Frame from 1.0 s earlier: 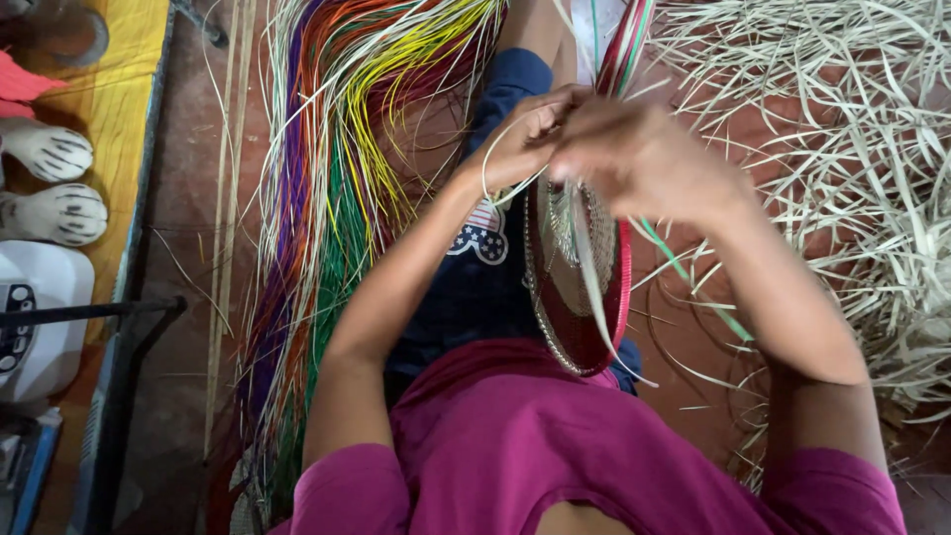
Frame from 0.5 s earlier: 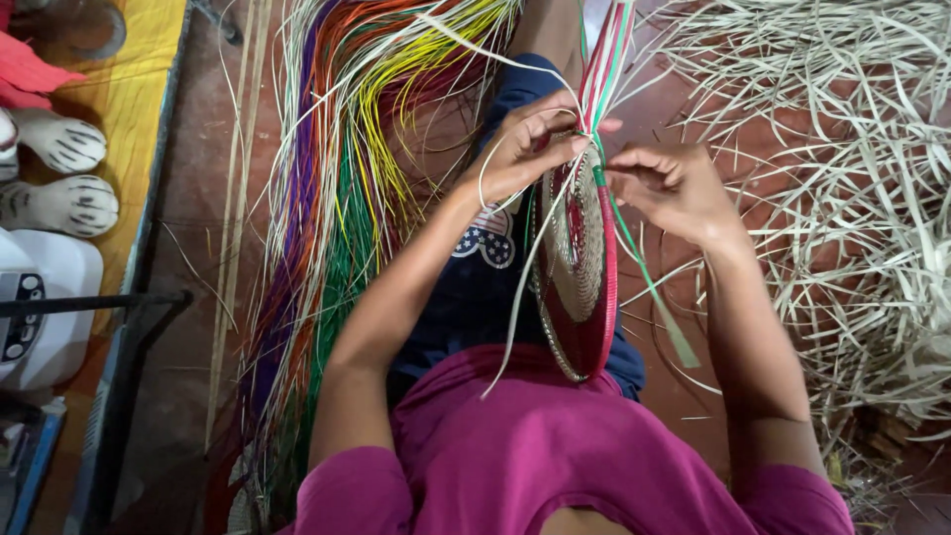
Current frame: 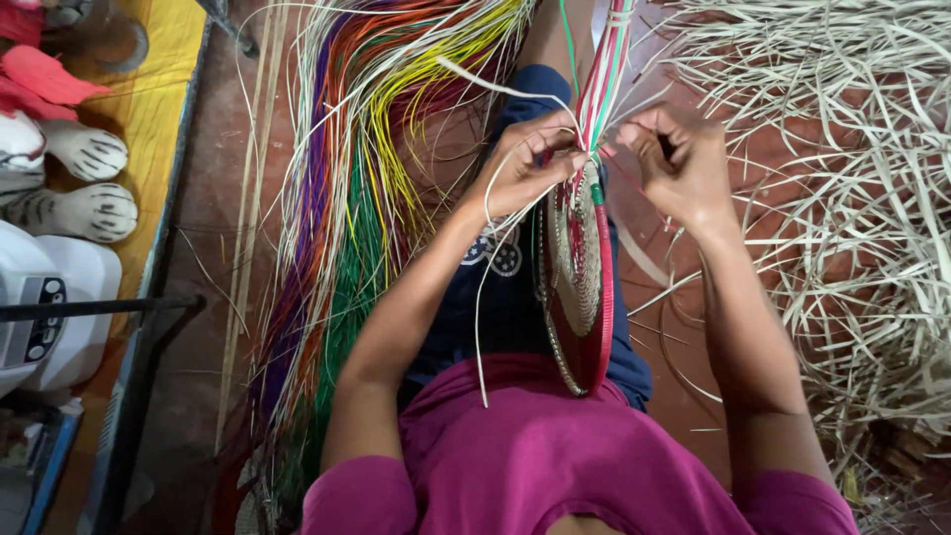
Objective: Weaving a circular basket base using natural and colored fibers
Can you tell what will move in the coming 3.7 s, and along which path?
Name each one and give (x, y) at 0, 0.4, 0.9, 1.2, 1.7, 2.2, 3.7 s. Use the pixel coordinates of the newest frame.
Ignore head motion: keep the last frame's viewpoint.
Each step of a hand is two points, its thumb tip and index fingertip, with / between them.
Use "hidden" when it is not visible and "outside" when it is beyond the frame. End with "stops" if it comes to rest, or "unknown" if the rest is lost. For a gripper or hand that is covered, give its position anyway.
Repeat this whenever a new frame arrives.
round woven basket base with fiber bundle: (576, 275) (576, 274) (578, 275) (579, 277) (601, 280) (625, 274) (608, 279)
green fiber strip: (569, 52) (585, 53) (588, 44) (593, 42) (635, 72) (656, 92) (641, 163)
left hand: (586, 163)/(601, 130) (597, 158)/(607, 145) (603, 165)/(612, 149) (607, 163)/(620, 151) (638, 171)/(652, 137) (650, 170)/(661, 143) (614, 174)/(617, 118)
right hand: (616, 134)/(615, 141) (645, 144)/(630, 134) (611, 85)/(626, 95) (621, 85)/(631, 95) (659, 95)/(676, 102) (678, 110)/(697, 114) (643, 238)/(643, 227)

